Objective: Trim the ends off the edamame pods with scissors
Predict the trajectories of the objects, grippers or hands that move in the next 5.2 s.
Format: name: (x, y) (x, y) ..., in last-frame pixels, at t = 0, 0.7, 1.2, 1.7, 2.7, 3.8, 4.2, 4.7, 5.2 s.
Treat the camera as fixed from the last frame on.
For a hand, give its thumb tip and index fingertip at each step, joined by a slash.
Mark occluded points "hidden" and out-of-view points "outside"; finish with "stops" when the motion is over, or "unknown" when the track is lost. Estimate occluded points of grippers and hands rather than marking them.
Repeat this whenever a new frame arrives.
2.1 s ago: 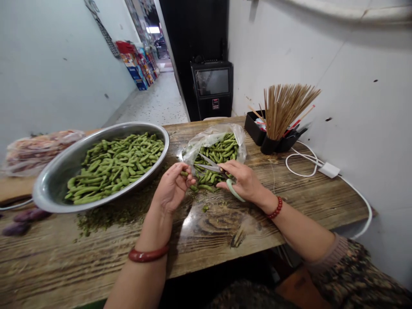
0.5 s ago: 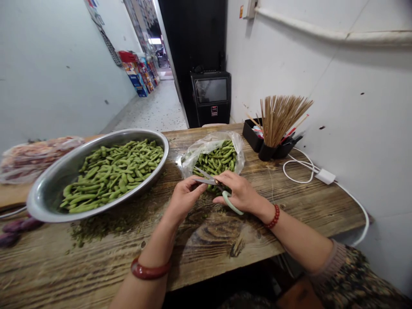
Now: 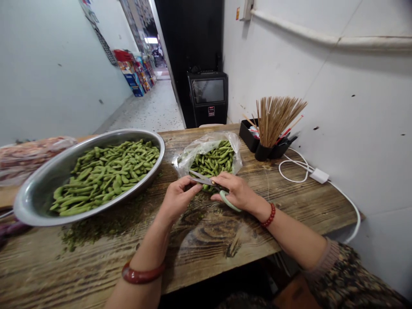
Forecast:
left hand: (203, 186)/(205, 184) (193, 180)/(191, 178) (196, 181)/(193, 181) (196, 181)/(193, 182) (189, 191)/(183, 195) (202, 186)/(202, 183) (203, 187)/(204, 184) (195, 181)/(193, 180) (195, 183)/(193, 179)

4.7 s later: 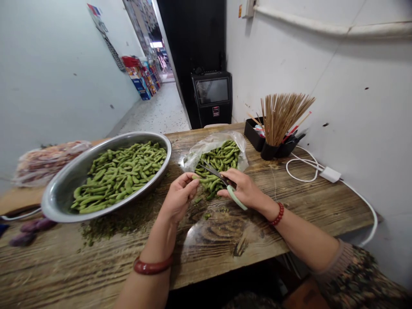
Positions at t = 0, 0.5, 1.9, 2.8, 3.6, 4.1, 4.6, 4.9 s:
left hand: (201, 181)/(199, 180) (201, 182)/(199, 179) (210, 183)/(209, 182) (206, 180)/(202, 177) (208, 184)/(206, 182) (202, 179)/(198, 179) stops
right hand: (218, 196)/(217, 177) (218, 200)/(215, 179) (221, 185)/(222, 171) (219, 195)/(218, 175) (218, 199)/(215, 184) (217, 199)/(216, 178) stops

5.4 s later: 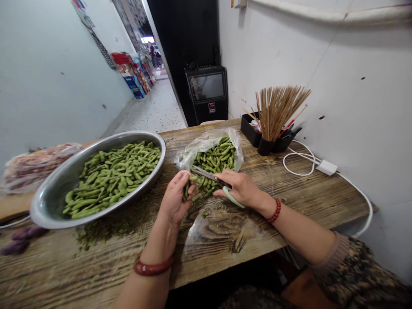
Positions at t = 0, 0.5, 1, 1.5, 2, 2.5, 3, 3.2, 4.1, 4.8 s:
left hand: (192, 174)/(191, 179) (210, 191)/(209, 192) (204, 183)/(203, 184) (204, 180)/(204, 181) (201, 179)/(199, 179) (201, 180)/(200, 181) (201, 180)/(197, 180) (204, 182)/(200, 180) (204, 184)/(204, 184) (201, 181)/(199, 178)

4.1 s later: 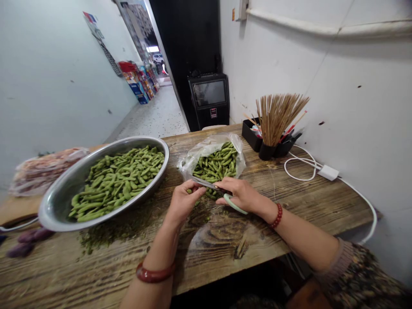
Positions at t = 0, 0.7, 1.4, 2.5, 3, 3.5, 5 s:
scissors with pale green handles: (220, 190) (220, 188) (220, 188) (231, 174) (235, 169) (234, 172) (225, 182)
right hand: (218, 203)/(214, 191) (217, 204)/(211, 184) (217, 203)/(212, 185) (222, 181)/(222, 167) (225, 173)/(225, 163) (223, 176)/(223, 166) (218, 190)/(217, 177)

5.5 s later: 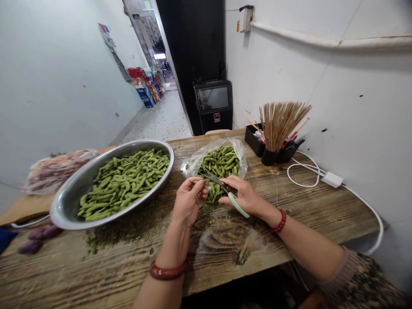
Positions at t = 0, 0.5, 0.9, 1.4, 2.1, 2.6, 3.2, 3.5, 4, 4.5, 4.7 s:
left hand: (205, 181)/(203, 180) (213, 184)/(211, 185) (212, 185)/(208, 185) (207, 182)/(207, 180) (213, 185)/(215, 186) (212, 185)/(214, 190) (204, 182)/(203, 178) (206, 186)/(206, 189) (207, 188)/(207, 187) (211, 185)/(211, 184) (213, 187)/(214, 185)
right hand: (220, 202)/(218, 184) (219, 205)/(217, 185) (220, 204)/(217, 186) (220, 200)/(218, 183) (221, 203)/(216, 186) (221, 203)/(217, 187) (222, 196)/(221, 180) (222, 194)/(221, 179) (221, 196)/(221, 181) (221, 206)/(217, 185) (220, 209)/(216, 187)

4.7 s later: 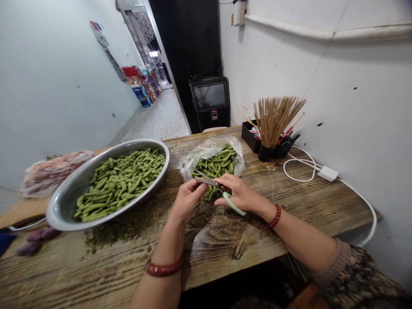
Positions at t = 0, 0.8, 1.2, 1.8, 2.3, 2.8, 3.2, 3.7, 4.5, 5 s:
left hand: (209, 185)/(210, 183) (206, 184)/(205, 182) (199, 180)/(195, 179) (206, 183)/(206, 181) (197, 180)/(197, 180) (200, 190)/(198, 191) (199, 189)/(198, 188) (202, 183)/(204, 180) (209, 187)/(203, 188) (209, 187)/(201, 190)
right hand: (216, 206)/(211, 185) (216, 200)/(214, 185) (216, 201)/(213, 182) (216, 203)/(212, 184) (216, 199)/(214, 184) (217, 196)/(215, 180) (217, 196)/(214, 181) (216, 200)/(213, 182) (216, 207)/(211, 187) (215, 204)/(212, 192)

